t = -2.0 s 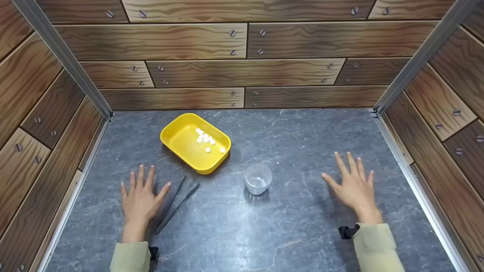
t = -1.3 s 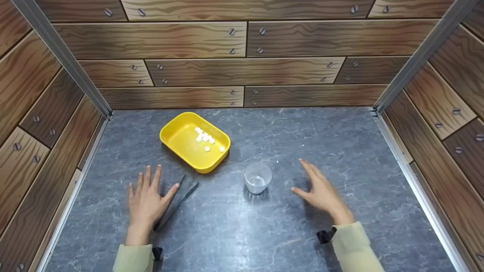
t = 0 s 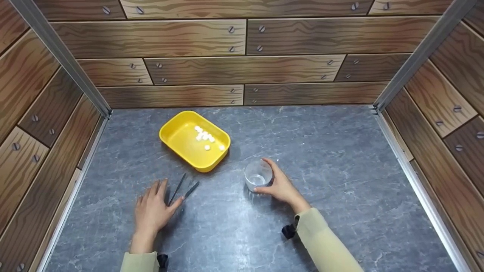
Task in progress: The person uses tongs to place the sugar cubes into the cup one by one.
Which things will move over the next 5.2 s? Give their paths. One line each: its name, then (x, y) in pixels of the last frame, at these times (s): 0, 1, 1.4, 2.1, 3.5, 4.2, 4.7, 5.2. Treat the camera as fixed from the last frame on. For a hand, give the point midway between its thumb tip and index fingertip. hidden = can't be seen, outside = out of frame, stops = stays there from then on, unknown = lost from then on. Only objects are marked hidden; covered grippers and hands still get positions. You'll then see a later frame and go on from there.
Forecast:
black tongs: (175, 200) (175, 200) (175, 199) (171, 197) (163, 185) (175, 170) (182, 164) (187, 158)
left hand: (184, 191) (180, 205) (180, 210) (176, 209) (170, 191) (180, 178) (185, 174) (190, 167)

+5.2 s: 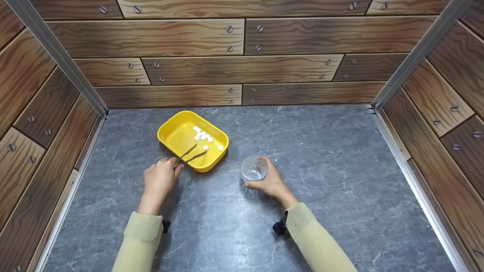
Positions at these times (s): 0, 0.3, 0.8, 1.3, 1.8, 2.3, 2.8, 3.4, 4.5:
black tongs: (185, 158) (187, 155) (189, 154) (192, 154) (192, 153) (192, 154) (190, 154) (199, 149) (227, 163)
white sugar cube: (205, 147) (205, 147) (205, 147) (205, 147) (205, 147) (205, 148) (204, 145) (216, 137) (250, 157)
left hand: (188, 167) (192, 164) (192, 162) (194, 161) (195, 161) (194, 162) (192, 163) (200, 160) (225, 174)

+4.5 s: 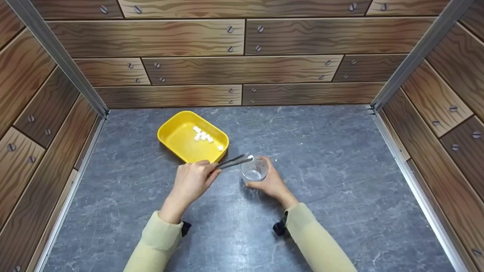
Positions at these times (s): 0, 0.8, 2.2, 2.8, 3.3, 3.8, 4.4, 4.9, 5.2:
black tongs: (228, 163) (198, 158) (200, 155) (203, 154) (205, 154) (206, 152) (207, 152) (202, 153) (199, 152)
left hand: (225, 174) (200, 170) (203, 164) (205, 163) (207, 162) (208, 161) (208, 159) (203, 160) (200, 160)

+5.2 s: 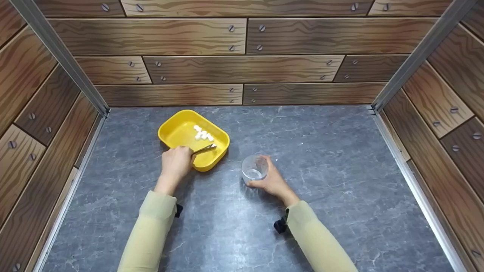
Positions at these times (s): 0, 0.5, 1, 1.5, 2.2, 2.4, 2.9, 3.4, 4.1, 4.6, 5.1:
black tongs: (200, 151) (204, 149) (222, 155) (232, 164) (219, 156) (208, 149) (193, 144) (186, 146) stops
white sugar cube: (214, 145) (220, 142) (242, 148) (254, 159) hidden hidden hidden hidden hidden hidden hidden
left hand: (201, 159) (203, 159) (218, 166) (230, 172) (220, 165) (210, 160) (197, 155) (188, 158) (186, 156) stops

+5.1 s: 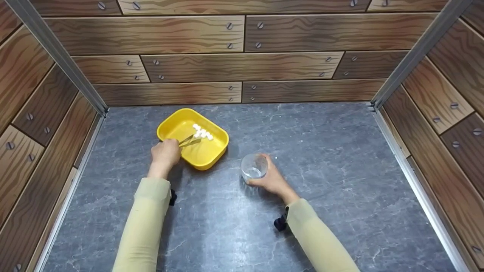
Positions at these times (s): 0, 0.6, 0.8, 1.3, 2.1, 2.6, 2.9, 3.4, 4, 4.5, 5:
black tongs: (185, 142) (186, 142) (186, 142) (185, 142) (184, 142) (183, 145) (187, 143) (204, 147) (224, 159) (229, 162) (218, 158)
white sugar cube: (196, 135) (197, 136) (197, 136) (196, 136) (194, 135) (195, 134) (200, 131) (222, 135) (246, 150) (249, 170) (249, 170)
left hand: (187, 152) (186, 151) (186, 151) (185, 151) (186, 153) (185, 156) (188, 155) (203, 160) (222, 169) (227, 172) (219, 168)

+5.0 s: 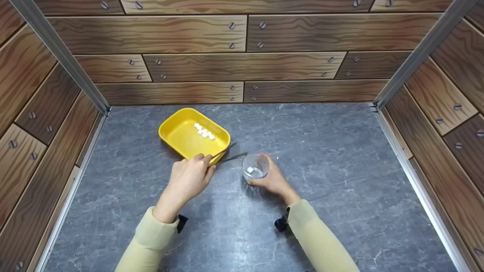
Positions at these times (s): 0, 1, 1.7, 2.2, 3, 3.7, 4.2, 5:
black tongs: (219, 158) (189, 146) (193, 146) (194, 143) (193, 141) (191, 141) (187, 139) (208, 139)
white sugar cube: (204, 134) (204, 134) (204, 134) (204, 134) (205, 135) (202, 133) (200, 127) (229, 126)
left hand: (220, 168) (191, 159) (193, 158) (194, 154) (193, 153) (191, 152) (190, 151) (209, 150)

